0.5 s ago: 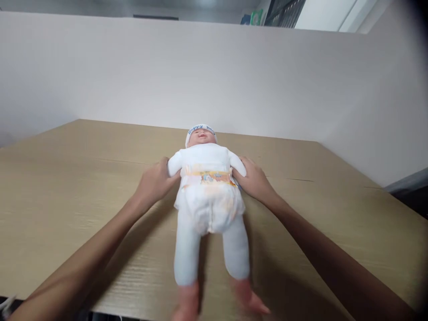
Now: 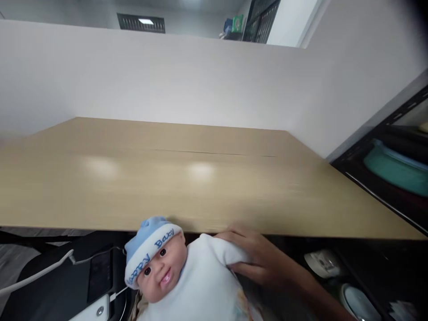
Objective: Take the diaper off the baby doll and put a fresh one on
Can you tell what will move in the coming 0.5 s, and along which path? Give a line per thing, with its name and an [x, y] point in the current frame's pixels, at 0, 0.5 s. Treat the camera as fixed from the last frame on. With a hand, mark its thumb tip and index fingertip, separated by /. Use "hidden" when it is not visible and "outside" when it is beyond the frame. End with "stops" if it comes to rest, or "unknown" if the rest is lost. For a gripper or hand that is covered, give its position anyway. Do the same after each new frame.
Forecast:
baby doll in white outfit: [201, 290] [198, 312]
white diaper with orange print: [246, 308] outside
right hand: [228, 263]/[212, 238] [222, 279]/[220, 285]

